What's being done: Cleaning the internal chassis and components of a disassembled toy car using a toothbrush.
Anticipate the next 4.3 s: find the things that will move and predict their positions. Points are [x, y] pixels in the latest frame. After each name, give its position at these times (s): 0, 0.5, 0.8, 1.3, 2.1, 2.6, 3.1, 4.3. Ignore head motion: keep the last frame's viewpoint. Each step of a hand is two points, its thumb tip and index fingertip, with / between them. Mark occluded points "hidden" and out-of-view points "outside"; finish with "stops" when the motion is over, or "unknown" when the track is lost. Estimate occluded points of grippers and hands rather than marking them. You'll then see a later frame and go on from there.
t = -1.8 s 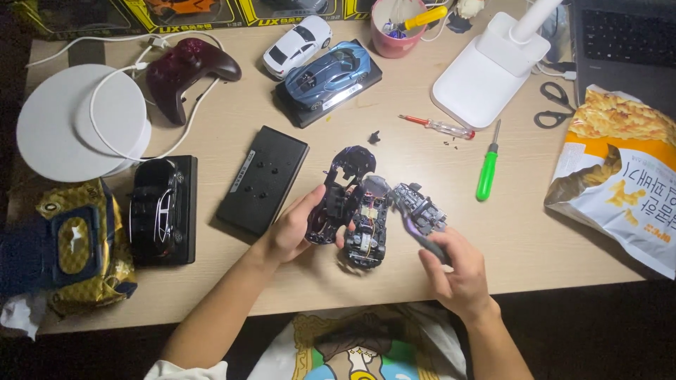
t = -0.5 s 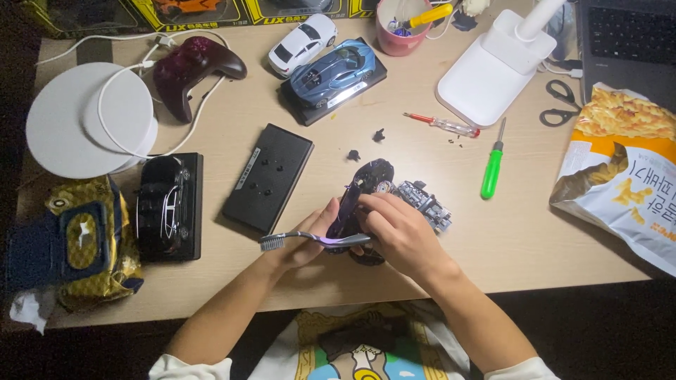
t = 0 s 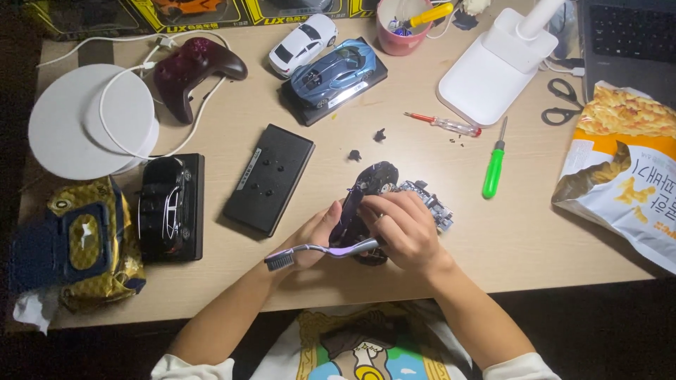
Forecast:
purple and gray toothbrush: [336, 251] [337, 247] [333, 242] [333, 240] [331, 254] [338, 251] [333, 256] [333, 274]
left hand: [336, 197]/[373, 195] [359, 213]/[366, 186] [335, 203]/[368, 193] [332, 201]/[370, 189] [329, 205]/[357, 187] [335, 205]/[354, 173] stops
right hand: [363, 209]/[378, 228] [364, 202]/[381, 231] [364, 201]/[380, 228] [366, 195]/[378, 225] [359, 198]/[372, 230] [363, 194]/[380, 225] [362, 200]/[379, 230] [364, 220]/[379, 243]

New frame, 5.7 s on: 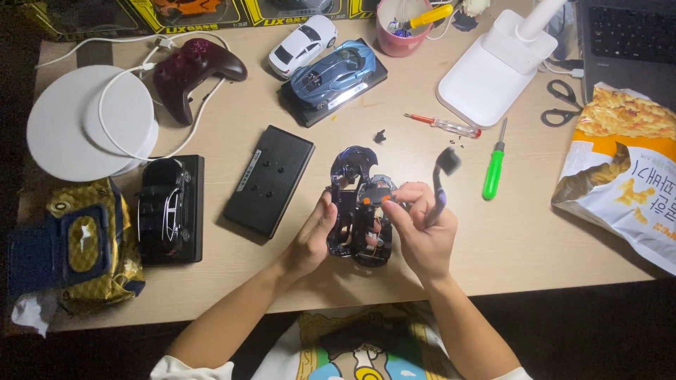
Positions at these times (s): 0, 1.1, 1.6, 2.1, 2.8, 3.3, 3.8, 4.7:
purple and gray toothbrush: [439, 201] [451, 188] [349, 237] [343, 234] [346, 253] [334, 255] [336, 259] [348, 258]
dark blue toy car body shell: [349, 203] [332, 191] [322, 188] [319, 186] [326, 190] [321, 191] [318, 187] [314, 182]
small black and orange dashboard piece: [376, 196] [469, 176] stops
left hand: [332, 201]/[353, 180] [311, 192]/[340, 183] [296, 192]/[349, 187] [297, 193]/[330, 167] [307, 194]/[337, 168] [302, 192]/[349, 182] [301, 187]/[337, 170] [293, 188]/[327, 162]
right hand: [384, 204]/[415, 232] [473, 211]/[473, 226] [366, 264]/[360, 241] [361, 267]/[353, 239] [362, 278]/[346, 256] [346, 284]/[338, 256] [347, 286]/[338, 260] [363, 287]/[358, 262]

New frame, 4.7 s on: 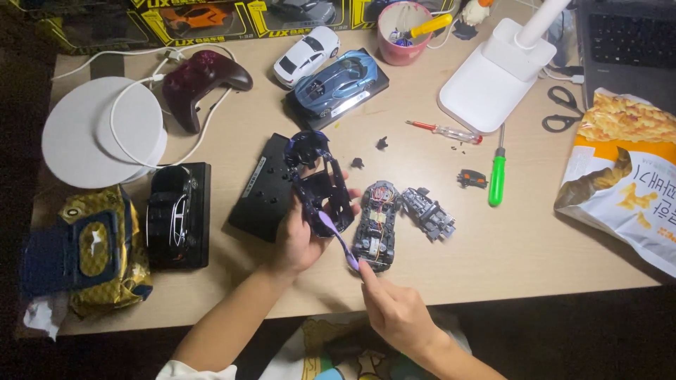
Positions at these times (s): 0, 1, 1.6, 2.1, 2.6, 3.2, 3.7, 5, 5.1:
purple and gray toothbrush: [352, 260] [360, 265] [355, 269] [385, 235] [381, 239] [408, 206] [408, 217] [477, 214] [477, 214]
dark blue toy car body shell: [318, 185] [317, 186] [314, 188] [330, 193] [337, 200] [343, 219] [339, 216] [331, 200] [333, 198]
left hand: [298, 191]/[330, 166] [294, 188]/[336, 171] [291, 191]/[339, 179] [313, 195]/[345, 183] [323, 193]/[359, 217] [331, 197]/[375, 212] [324, 196]/[368, 203] [314, 185]/[353, 191] [316, 184]/[353, 191]
right hand: [367, 289]/[361, 264] [375, 294]/[370, 267] [371, 297]/[366, 272] [403, 262]/[397, 241] [412, 277]/[393, 243] [427, 234]/[421, 211] [430, 242]/[420, 218] [468, 235]/[478, 220] [447, 239]/[454, 223]

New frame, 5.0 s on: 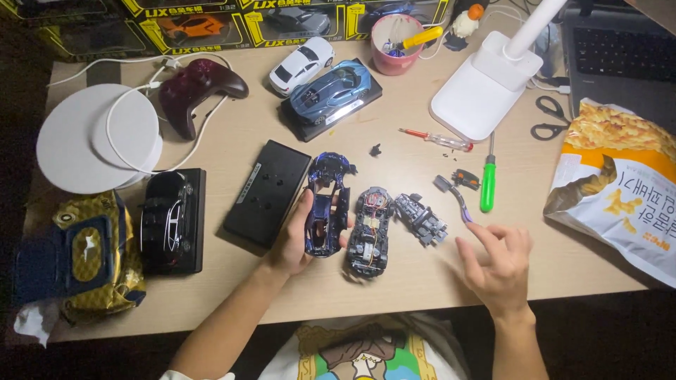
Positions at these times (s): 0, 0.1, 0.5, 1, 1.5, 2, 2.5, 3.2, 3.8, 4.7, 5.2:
dark blue toy car body shell: [326, 205] [328, 203] [330, 207] [333, 208] [339, 214] [342, 216] [349, 220] stops
small black and orange dashboard piece: [466, 179] [466, 179] [466, 179] [472, 159] [367, 202] [347, 210] hidden hidden hidden hidden hidden
left hand: [310, 190]/[348, 196] [312, 190]/[348, 196] [316, 195]/[340, 191] [320, 196]/[347, 186] [330, 205]/[355, 195] [335, 209]/[353, 186] [338, 216]/[357, 194] [330, 211]/[358, 206] [334, 208]/[366, 198] [338, 206]/[362, 201] [331, 207]/[361, 203]
right hand: [461, 239]/[470, 225] [440, 244]/[447, 228] [471, 189]/[475, 174] [482, 167]/[480, 160] [378, 220]/[379, 193] [363, 220]/[354, 201] [358, 226]/[347, 199] [349, 212]/[359, 204] [352, 222]/[347, 216] [355, 211]/[347, 204] [356, 205]/[353, 202]

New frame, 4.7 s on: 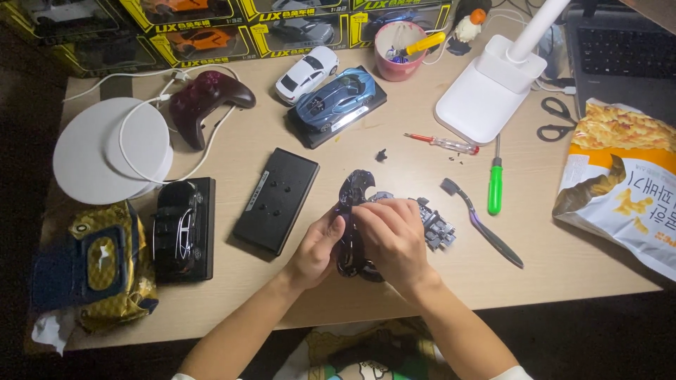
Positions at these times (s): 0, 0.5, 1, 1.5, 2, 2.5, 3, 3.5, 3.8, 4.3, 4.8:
dark blue toy car body shell: [352, 222] [353, 221] [351, 222] [352, 220] [346, 214] [334, 209] [334, 208] [320, 235] [318, 232] [315, 226] [313, 225]
black toy car interior tray: [431, 225] [431, 225] [431, 225] [431, 225] [431, 225] [431, 225] [428, 225] [427, 227] [427, 227] [435, 224] [431, 242]
left hand: [342, 211]/[366, 205] [336, 212]/[365, 208] [336, 219]/[367, 210] [339, 216]/[368, 209] [332, 208]/[361, 207] [305, 195]/[343, 192] [330, 206]/[339, 183] [338, 242]/[318, 216] [336, 241]/[316, 212] [349, 240]/[310, 208] [425, 264]/[436, 224]
right hand: [359, 215]/[351, 209] [360, 209]/[357, 206] [359, 211]/[360, 208] [361, 207]/[366, 201] [385, 205]/[386, 197] [415, 242]/[440, 207] [429, 240]/[448, 214] [427, 244]/[443, 225] [428, 244]/[444, 223] [439, 247]/[458, 223] [435, 263]/[441, 222]

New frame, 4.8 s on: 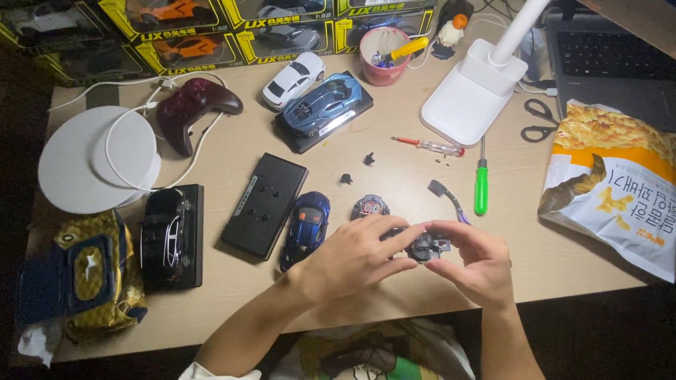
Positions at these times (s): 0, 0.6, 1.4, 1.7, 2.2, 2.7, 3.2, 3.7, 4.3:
purple and gray toothbrush: [462, 216] [466, 224] [421, 232] [431, 235] [422, 234] [418, 240] [426, 236] [431, 240] [422, 237]
black toy car interior tray: [418, 244] [355, 192] [363, 202] [362, 202] [367, 205] stops
left hand: [414, 265]/[424, 225] [338, 187]/[369, 185] [348, 193]/[374, 190] stops
right hand: [425, 264]/[430, 224] [489, 244]/[490, 234] [443, 244]/[428, 234] [429, 252]/[439, 226] [430, 250]/[424, 231] [425, 253]/[419, 238] [434, 251]/[426, 233] [441, 255]/[435, 238] [432, 254]/[427, 238]

